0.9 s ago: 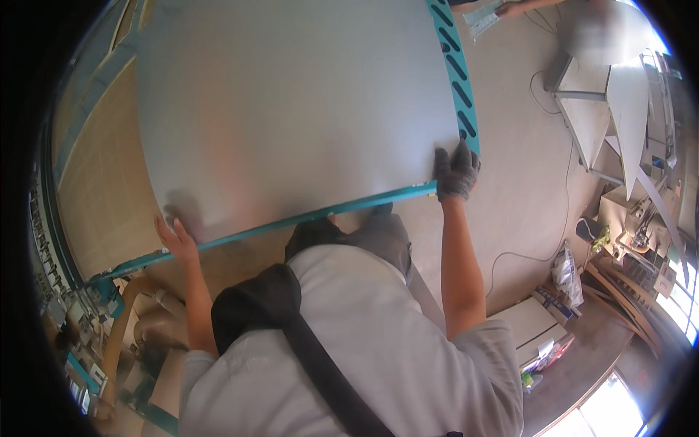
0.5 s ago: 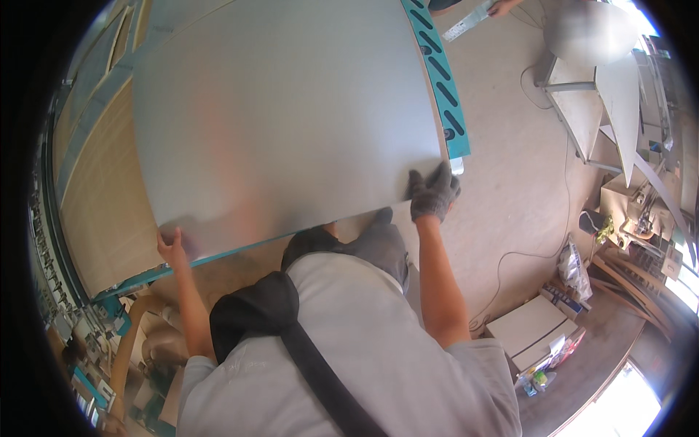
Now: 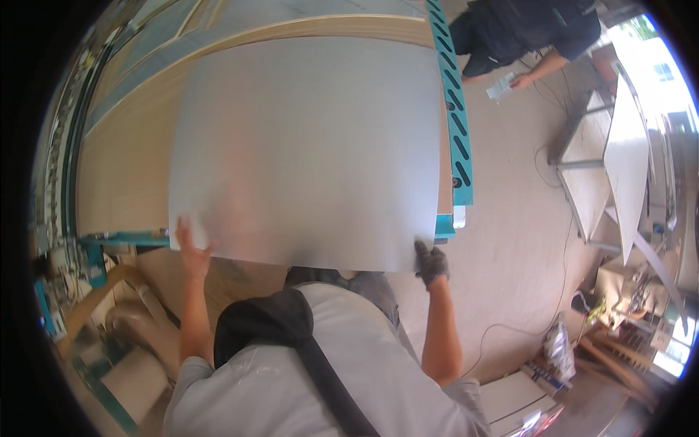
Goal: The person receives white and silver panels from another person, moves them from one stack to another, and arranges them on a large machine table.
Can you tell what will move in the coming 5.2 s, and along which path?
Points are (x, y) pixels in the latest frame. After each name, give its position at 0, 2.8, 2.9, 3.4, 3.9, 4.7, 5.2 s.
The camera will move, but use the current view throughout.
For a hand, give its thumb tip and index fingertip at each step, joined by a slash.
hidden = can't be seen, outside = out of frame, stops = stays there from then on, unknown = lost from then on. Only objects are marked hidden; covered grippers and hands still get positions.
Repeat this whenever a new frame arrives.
silver panel: (306, 151) (310, 125) (309, 128) (307, 122) (316, 121) (317, 110) (326, 121)
left hand: (217, 240)/(187, 217) (174, 154)/(180, 170) (175, 155)/(181, 171) (189, 134)/(181, 149) (240, 257)/(229, 221) (234, 237)/(223, 199) (230, 218)/(222, 185)
right hand: (418, 239)/(418, 250) (462, 135)/(469, 153) (460, 136)/(467, 155) (451, 127)/(468, 137) (444, 210)/(466, 201) (437, 193)/(455, 187) (469, 225)/(477, 217)

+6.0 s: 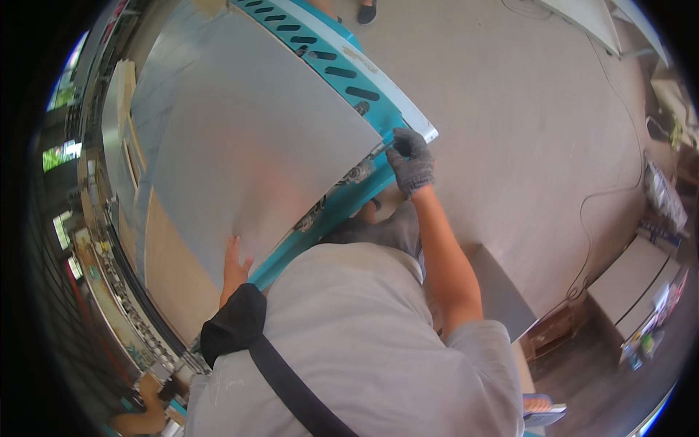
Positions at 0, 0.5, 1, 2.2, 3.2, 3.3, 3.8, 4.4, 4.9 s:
silver panel: (251, 133) (226, 152) (229, 155) (226, 172) (233, 155) (234, 155) (237, 156) (237, 156) (230, 160)
left hand: (250, 255)/(237, 236) (251, 261)/(234, 247) (245, 263)/(232, 250) (223, 265)/(212, 273) (224, 263)/(219, 272) (224, 263)/(219, 271) (223, 265)/(217, 273) (222, 260)/(218, 273) (221, 254)/(207, 258)
right hand: (385, 150)/(393, 130) (354, 156)/(378, 122) (367, 147)/(389, 128) (359, 132)/(382, 115) (365, 127)/(388, 116) (367, 127)/(388, 115) (372, 143)/(390, 127) (376, 125)/(400, 117) (363, 129)/(391, 118)

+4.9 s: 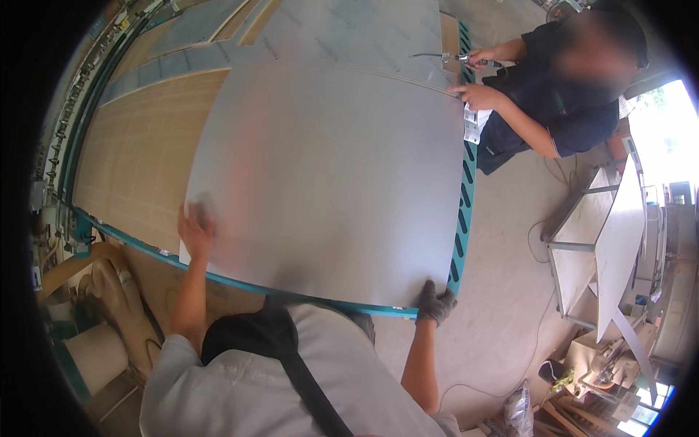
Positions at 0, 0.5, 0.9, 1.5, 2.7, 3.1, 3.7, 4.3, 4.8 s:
silver panel: (325, 180) (317, 177) (313, 187) (311, 180) (330, 187) (337, 177) (344, 179) stops
left hand: (212, 217)/(195, 203) (238, 223)/(225, 197) (250, 234)/(237, 205) (263, 255)/(252, 227) (192, 218)/(174, 206) (187, 195)/(165, 186) (194, 138)/(194, 146) (189, 142)/(189, 149) (189, 135)/(183, 145)
right hand: (429, 282)/(444, 288) (432, 281)/(449, 286) (431, 281)/(448, 285) (432, 288)/(449, 284) (419, 272)/(445, 272) (412, 278)/(444, 276) (409, 287)/(437, 292) (412, 293)/(437, 298) (414, 292)/(437, 300)

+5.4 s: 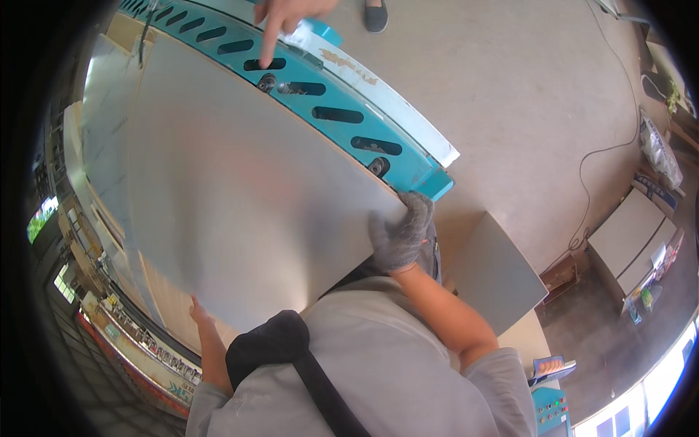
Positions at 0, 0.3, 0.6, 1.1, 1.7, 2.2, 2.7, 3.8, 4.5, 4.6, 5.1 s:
silver panel: (242, 188) (240, 188) (233, 200) (225, 233) (214, 243) (231, 234) (230, 236) (227, 219) stops
left hand: (191, 292)/(200, 300) (223, 300)/(225, 304) (241, 296)/(228, 300) (252, 296)/(237, 301) (264, 308)/(244, 309) (255, 315)/(247, 320) (265, 324)/(272, 322) (258, 321)/(261, 305) (262, 318)/(264, 303) (260, 318)/(262, 303) (254, 322)/(259, 306)
right hand: (374, 215)/(401, 193) (394, 214)/(400, 193) (388, 210)/(399, 179) (391, 206)/(405, 168) (376, 191)/(372, 162) (397, 169)/(407, 141) (395, 175)/(405, 150) (397, 173)/(420, 156) (385, 180)/(417, 161) stops

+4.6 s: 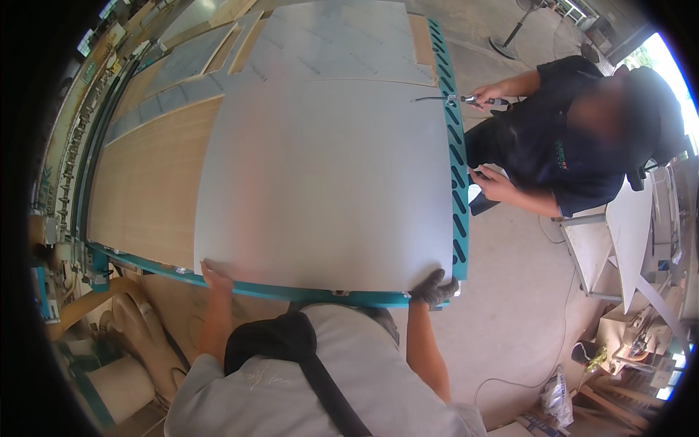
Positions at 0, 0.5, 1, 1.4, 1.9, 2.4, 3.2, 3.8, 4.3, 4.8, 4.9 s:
silver panel: (324, 180) (330, 185) (342, 192) (343, 192) (343, 190) (332, 177) (321, 184) (321, 200) (319, 200) (323, 191) (322, 188)
left hand: (200, 260)/(213, 254) (197, 255)/(209, 253) (189, 256)/(175, 257) (203, 250)/(191, 244) (198, 251)/(187, 248) (204, 254)/(189, 247) (200, 264)/(214, 262) (200, 266)/(215, 258) (207, 261)/(221, 255) (193, 263)/(204, 258) (193, 264)/(203, 260)
right hand: (440, 270)/(453, 276) (439, 268)/(453, 275) (421, 287)/(445, 269) (424, 287)/(444, 270) (432, 283)/(445, 273) (435, 286)/(447, 277) (449, 274)/(453, 274) (451, 271)/(455, 273) (449, 277)/(455, 276) (444, 276)/(453, 279) (443, 276)/(452, 279)

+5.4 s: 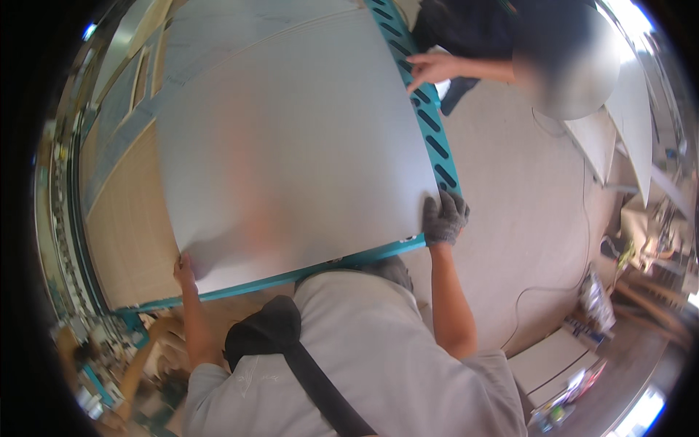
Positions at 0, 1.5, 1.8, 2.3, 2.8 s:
silver panel: (286, 147) (283, 151) (286, 147) (296, 139) (298, 139)
left hand: (186, 254)/(181, 257) (193, 256)/(186, 261) (188, 245)/(181, 248) (169, 198)/(169, 208) (170, 197)/(172, 206)
right hand: (427, 202)/(441, 193) (399, 152)/(420, 130) (405, 165)/(430, 145) (403, 179)/(430, 163) (405, 179)/(431, 164)

